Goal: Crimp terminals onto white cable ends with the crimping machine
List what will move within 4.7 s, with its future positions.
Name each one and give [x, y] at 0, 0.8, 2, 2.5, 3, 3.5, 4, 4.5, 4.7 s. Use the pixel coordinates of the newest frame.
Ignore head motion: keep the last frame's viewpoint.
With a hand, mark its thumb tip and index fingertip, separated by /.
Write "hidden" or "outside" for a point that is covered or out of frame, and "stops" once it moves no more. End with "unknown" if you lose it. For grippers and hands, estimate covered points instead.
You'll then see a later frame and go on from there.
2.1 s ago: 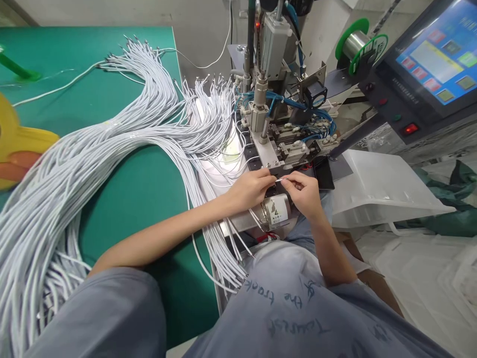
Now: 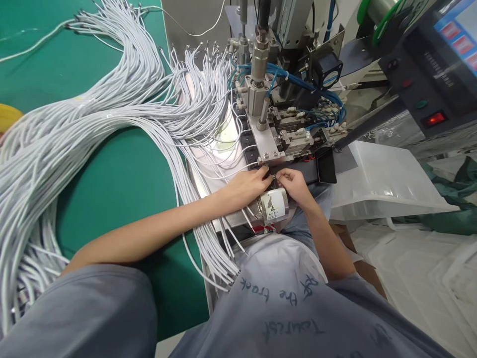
white cable: [247, 218] [247, 218] [251, 210] [279, 183] [282, 182] [281, 180] [279, 183] [275, 176] [273, 176]
left hand: [260, 182]/[269, 177] [251, 185]/[251, 191] [252, 188]/[254, 196] [275, 181]/[278, 183] [272, 179]/[272, 186] [269, 181]/[270, 185] [266, 179]/[268, 182] [262, 181]/[262, 183] [257, 180]/[260, 182]
right hand: [276, 176]/[276, 179] [282, 172]/[275, 175] [292, 190]/[283, 189] [282, 184]/[279, 182] [283, 180]/[279, 182] [280, 182]/[277, 183] [282, 180]/[282, 193] [282, 175]/[278, 180] [279, 174]/[276, 177]

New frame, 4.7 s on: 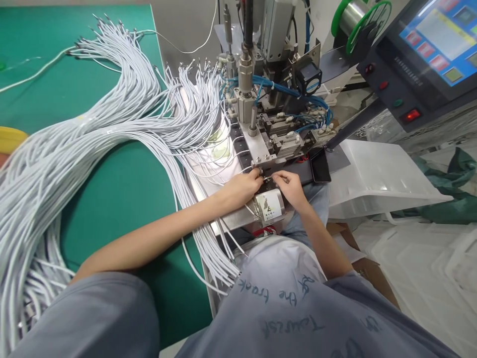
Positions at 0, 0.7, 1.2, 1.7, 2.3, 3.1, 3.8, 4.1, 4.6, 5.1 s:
white cable: [267, 178] [268, 178] [269, 178] [252, 171] hidden hidden hidden hidden hidden hidden
white cable: hidden hidden hidden hidden [251, 198] [271, 178] [270, 177] [268, 177] stops
left hand: [253, 183]/[256, 185] [256, 185]/[264, 181] [255, 184]/[263, 180] [235, 184]/[240, 187] [244, 196]/[250, 198] [265, 179]/[268, 183] [259, 178]/[270, 180] [264, 180]/[266, 184] [261, 181]/[261, 185] [254, 184]/[260, 181]

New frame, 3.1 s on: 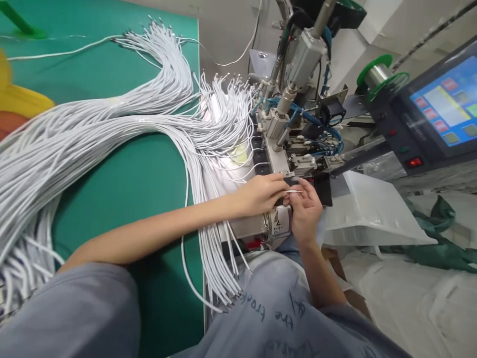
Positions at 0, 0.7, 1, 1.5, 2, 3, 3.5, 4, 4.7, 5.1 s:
white cable: [291, 192] [290, 191] [287, 191] [285, 193] [280, 192] [276, 193] [276, 194] hidden hidden hidden
left hand: [287, 192]/[286, 196] [280, 190]/[288, 194] [283, 193]/[282, 197] [277, 193]/[275, 197] [268, 194]/[273, 193] [263, 198]/[261, 201] [262, 196]/[259, 202] [257, 191]/[258, 193] [292, 206]/[297, 198] [292, 202]/[296, 204]
right hand: [292, 192]/[294, 184] [293, 192]/[289, 194] [291, 189]/[285, 193] [289, 190]/[286, 198] [288, 192]/[285, 195] [283, 189]/[286, 197] [283, 188]/[285, 197] [302, 197]/[298, 205] [297, 205]/[298, 200] [298, 200]/[294, 201]

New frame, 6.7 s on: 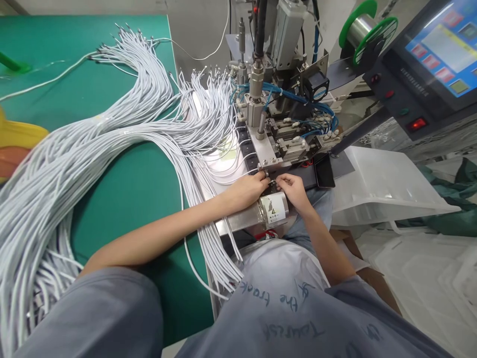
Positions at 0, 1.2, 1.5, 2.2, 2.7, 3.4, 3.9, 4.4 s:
white cable: [271, 181] [260, 172] hidden hidden hidden hidden hidden hidden
white cable: [233, 240] [230, 244] [234, 244] [277, 189] [277, 184] [276, 183] [274, 183] [271, 181]
left hand: [260, 185]/[265, 183] [245, 179]/[249, 182] [268, 195]/[265, 199] [275, 188]/[279, 189] [272, 186]/[277, 187] [270, 186]/[270, 189] [269, 190]/[270, 191] [257, 188]/[266, 184]
right hand: [276, 180]/[276, 182] [241, 242]/[246, 251] [237, 248]/[243, 253] [281, 188]/[281, 186] [280, 182]/[279, 183] [280, 182]/[278, 190] [278, 182]/[276, 188] [276, 178]/[276, 182]

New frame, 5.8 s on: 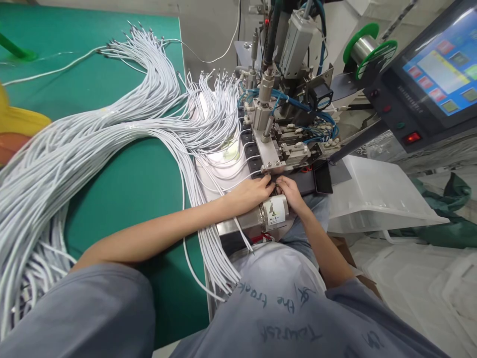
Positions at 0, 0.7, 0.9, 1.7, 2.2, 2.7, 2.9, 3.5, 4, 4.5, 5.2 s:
white cable: [244, 235] [244, 235] [244, 235] [252, 241] [288, 186] [284, 189] [283, 189] [282, 187] [280, 187] [275, 183] [276, 184]
left hand: [263, 190]/[270, 186] [256, 193]/[254, 198] [255, 193]/[253, 198] [286, 216]/[281, 217] [275, 185]/[284, 186] [278, 192]/[284, 194] [277, 192]/[281, 195] [275, 190]/[277, 195] [275, 189]/[277, 191] [260, 187]/[264, 188] [262, 187]/[272, 186]
right hand: [276, 180]/[279, 188] [279, 187]/[269, 184] [286, 187]/[277, 185] [257, 236]/[256, 243] [288, 187]/[287, 185] [289, 189]/[284, 190] [286, 189]/[283, 193] [285, 185]/[281, 191] [285, 183]/[281, 192] [281, 182]/[280, 186] [278, 183]/[278, 186]

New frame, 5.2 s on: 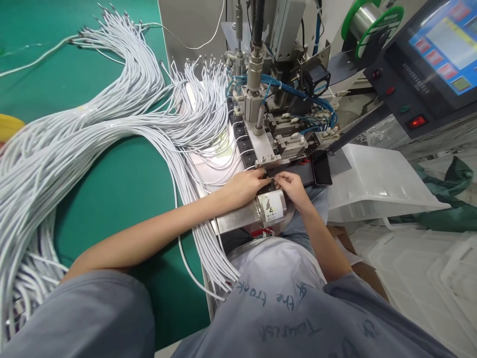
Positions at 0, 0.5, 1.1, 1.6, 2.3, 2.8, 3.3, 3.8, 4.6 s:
white cable: hidden hidden hidden hidden [245, 224] [281, 184] [279, 183] [277, 184] [274, 182]
left hand: [258, 183]/[268, 181] [260, 184]/[268, 180] [259, 184]/[267, 181] [248, 187]/[249, 193] [266, 192]/[265, 192] [274, 186]/[280, 188] [276, 185]/[279, 187] [267, 183]/[271, 189] [270, 183]/[270, 187]
right hand: [274, 178]/[274, 181] [273, 177]/[273, 180] [271, 176]/[273, 179] [283, 175]/[283, 183] [247, 229]/[243, 229] [282, 185]/[283, 184] [282, 184]/[277, 182] [279, 186]/[278, 191] [278, 179]/[274, 186]

